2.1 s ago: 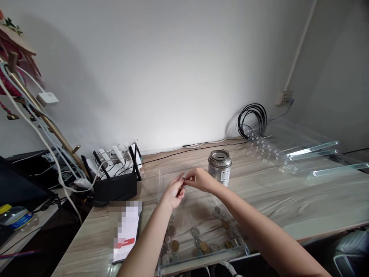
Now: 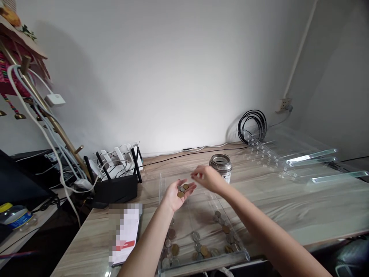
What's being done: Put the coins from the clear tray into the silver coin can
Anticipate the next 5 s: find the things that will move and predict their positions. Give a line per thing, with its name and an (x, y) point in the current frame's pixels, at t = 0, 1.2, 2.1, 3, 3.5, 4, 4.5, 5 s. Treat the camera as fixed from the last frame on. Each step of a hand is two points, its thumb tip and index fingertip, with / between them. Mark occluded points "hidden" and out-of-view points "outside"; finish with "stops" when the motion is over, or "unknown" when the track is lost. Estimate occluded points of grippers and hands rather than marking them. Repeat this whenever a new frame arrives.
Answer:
left hand: (182, 181)/(187, 180) (178, 179)/(185, 180) (177, 180)/(185, 180) (187, 187)/(189, 183) (187, 188)/(190, 182) (185, 185)/(189, 182) (183, 183)/(189, 180) (179, 177)/(187, 181)

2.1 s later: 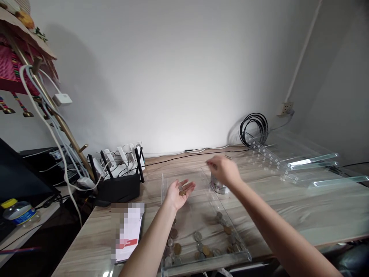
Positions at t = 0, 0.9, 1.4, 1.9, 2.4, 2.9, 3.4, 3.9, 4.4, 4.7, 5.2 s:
left hand: (179, 180)/(187, 179) (189, 186)/(192, 183) (189, 188)/(192, 182) (187, 185)/(192, 182) (185, 183)/(191, 180) (181, 177)/(190, 181) (181, 178)/(191, 180) (179, 176)/(191, 179) (178, 173)/(191, 175) (183, 177)/(190, 177) (172, 174)/(177, 172)
right hand: (209, 166)/(206, 166) (193, 186)/(190, 188) (225, 160)/(223, 161) (194, 189)/(192, 191) (226, 160)/(225, 162) (192, 185)/(190, 188) (224, 158)/(223, 161) (221, 160)/(220, 161) (200, 174)/(198, 174) (227, 159)/(226, 162) (169, 231)/(164, 213)

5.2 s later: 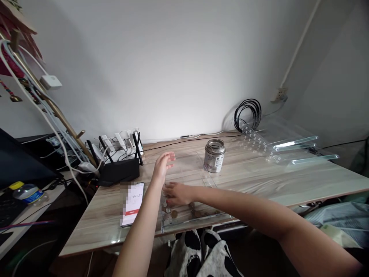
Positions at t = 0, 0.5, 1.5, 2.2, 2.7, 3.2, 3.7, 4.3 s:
handful of mixed coins: hidden hidden (193, 209) (192, 206) (195, 208) (192, 206) (187, 193) (179, 195)
right hand: (168, 202)/(163, 189) (210, 199)/(198, 194) (222, 209)/(219, 211) (209, 204)/(201, 200) (214, 209)/(212, 206) (218, 214)/(212, 212) (221, 210)/(220, 210) (212, 201)/(205, 194)

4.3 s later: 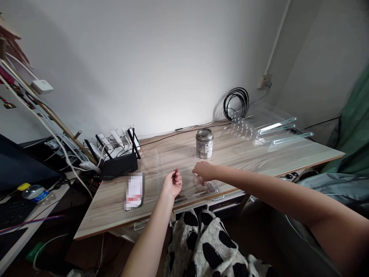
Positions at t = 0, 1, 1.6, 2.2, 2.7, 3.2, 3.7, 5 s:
handful of mixed coins: (174, 178) (194, 188) (184, 169) (177, 156) (173, 152) (173, 158) (177, 156) (176, 156)
left hand: (177, 172)/(177, 170) (195, 196)/(200, 194) (185, 166)/(186, 167) (181, 151)/(181, 152) (176, 149)/(175, 150) (175, 155)/(176, 152) (180, 150)/(176, 144) (181, 153)/(180, 154)
right hand: (204, 181)/(198, 176) (208, 186)/(205, 189) (186, 164)/(185, 164) (206, 132)/(206, 132) (174, 151)/(177, 155) (209, 130)/(208, 132) (178, 151)/(177, 155) (206, 129)/(205, 130)

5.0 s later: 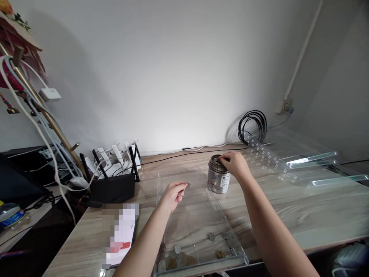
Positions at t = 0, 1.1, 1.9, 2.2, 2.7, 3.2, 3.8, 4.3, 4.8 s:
left hand: (189, 185)/(188, 186) (179, 185)/(179, 180) (190, 183)/(187, 188) (189, 182)/(188, 189) (192, 184)/(192, 191) (189, 189)/(191, 189) (184, 178)/(185, 177) (183, 189)/(187, 183) (188, 181)/(186, 187)
right hand: (222, 157)/(220, 158) (203, 216)/(199, 213) (198, 170)/(195, 169) (189, 183)/(186, 184) (191, 185)/(188, 185) (224, 160)/(221, 159) (182, 185)/(178, 183) (224, 158)/(221, 158) (188, 181)/(188, 184)

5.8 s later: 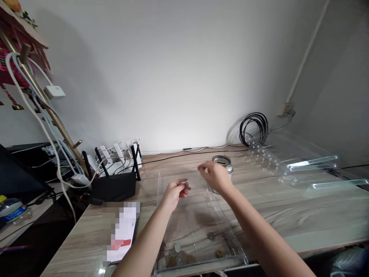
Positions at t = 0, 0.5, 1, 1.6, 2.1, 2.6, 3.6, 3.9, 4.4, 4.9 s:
right hand: (202, 169)/(199, 169) (222, 157)/(220, 158) (222, 159)/(219, 158) (220, 161)/(221, 160) (219, 163)/(224, 164) (222, 165)/(224, 164) (222, 163)/(222, 163) (221, 162)/(221, 162) (192, 180)/(188, 181) (224, 159)/(221, 161)

